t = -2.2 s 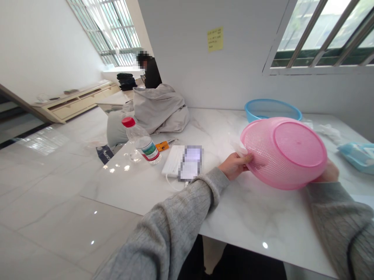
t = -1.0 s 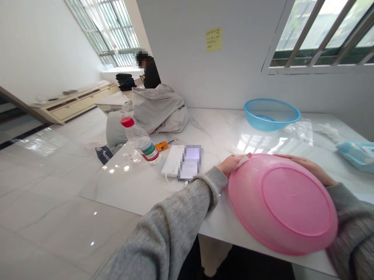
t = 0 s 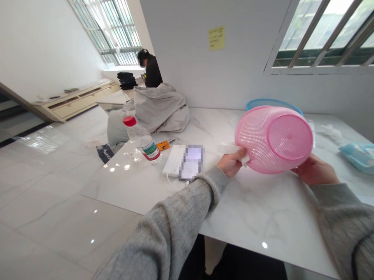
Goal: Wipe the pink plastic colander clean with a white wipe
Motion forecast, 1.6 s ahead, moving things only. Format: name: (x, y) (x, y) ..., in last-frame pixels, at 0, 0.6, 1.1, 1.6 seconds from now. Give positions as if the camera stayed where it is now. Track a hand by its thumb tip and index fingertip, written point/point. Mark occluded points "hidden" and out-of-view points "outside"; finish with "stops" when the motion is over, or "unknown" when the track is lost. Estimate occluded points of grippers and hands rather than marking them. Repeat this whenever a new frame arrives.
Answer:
pink plastic colander: (274, 140) (272, 150) (277, 169) (277, 163)
white wipe: (243, 157) (246, 164) hidden hidden
left hand: (249, 147)/(248, 145) (252, 150)/(252, 151) (239, 140)/(252, 144) unknown
right hand: (297, 151)/(292, 147) (298, 156)/(298, 147) (300, 159)/(306, 159) (304, 155)/(302, 152)

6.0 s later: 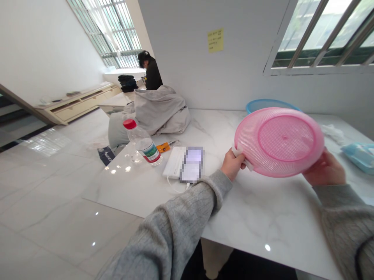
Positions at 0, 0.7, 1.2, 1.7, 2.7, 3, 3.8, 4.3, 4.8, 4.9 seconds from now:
pink plastic colander: (279, 142) (270, 129) (275, 131) (282, 132) (286, 133) (286, 133) (270, 132) (287, 142) (266, 119) (264, 125)
white wipe: (244, 159) (253, 164) (256, 164) (253, 161) (256, 163) (257, 161) (252, 160) (252, 164) (239, 155) (242, 158)
left hand: (249, 156)/(244, 153) (255, 164)/(251, 155) (253, 164)/(250, 156) (255, 165)/(253, 152) (265, 162)/(259, 161) (266, 164)/(260, 161) (250, 158)/(249, 157) (255, 164)/(251, 164) (251, 158)/(245, 157) (256, 161)/(248, 160)

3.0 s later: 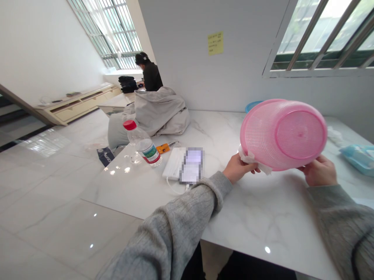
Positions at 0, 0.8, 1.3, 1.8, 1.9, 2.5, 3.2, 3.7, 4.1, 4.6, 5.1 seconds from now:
pink plastic colander: (283, 135) (268, 134) (285, 144) (264, 121) (262, 127) (267, 131) (268, 131) (266, 133) (272, 129) stops
white wipe: (255, 163) (250, 162) (250, 165) (237, 156) (241, 159) (258, 168) (263, 164) (263, 164) (263, 164) stops
left hand: (264, 165)/(258, 162) (248, 160)/(247, 159) (253, 165)/(250, 165) (250, 160)/(243, 158) (254, 162)/(246, 161) (266, 170)/(266, 166) (267, 165)/(263, 163) (269, 168)/(263, 170) (267, 164)/(264, 170) (259, 162)/(253, 168) (256, 161)/(251, 166)
right hand: (297, 157)/(302, 153) (294, 156)/(281, 155) (327, 145)/(315, 145) (298, 154)/(283, 150) (286, 164)/(275, 158) (284, 162)/(277, 158) (284, 162)/(278, 161) (285, 161)/(277, 159) (283, 162)/(278, 161) (284, 161)/(278, 161) (290, 157)/(288, 157)

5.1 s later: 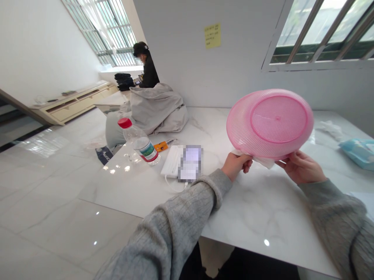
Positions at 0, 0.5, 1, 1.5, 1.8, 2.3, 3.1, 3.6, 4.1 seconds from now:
pink plastic colander: (270, 124) (280, 131) (287, 142) (289, 148) (244, 122) (269, 128) (289, 144) (290, 153) (283, 145)
white wipe: (258, 160) (256, 163) (254, 166) (248, 163) (258, 152) (268, 167) (262, 172) (260, 174) (255, 167)
left hand: (254, 157)/(249, 162) (254, 159)/(248, 164) (254, 160)/(248, 164) (250, 157)/(242, 160) (251, 153)/(245, 159) (267, 167)/(262, 167) (259, 165)/(254, 167) (254, 166)/(249, 167) (249, 160)/(243, 160)
right hand: (289, 152)/(286, 152) (301, 151)/(301, 145) unknown

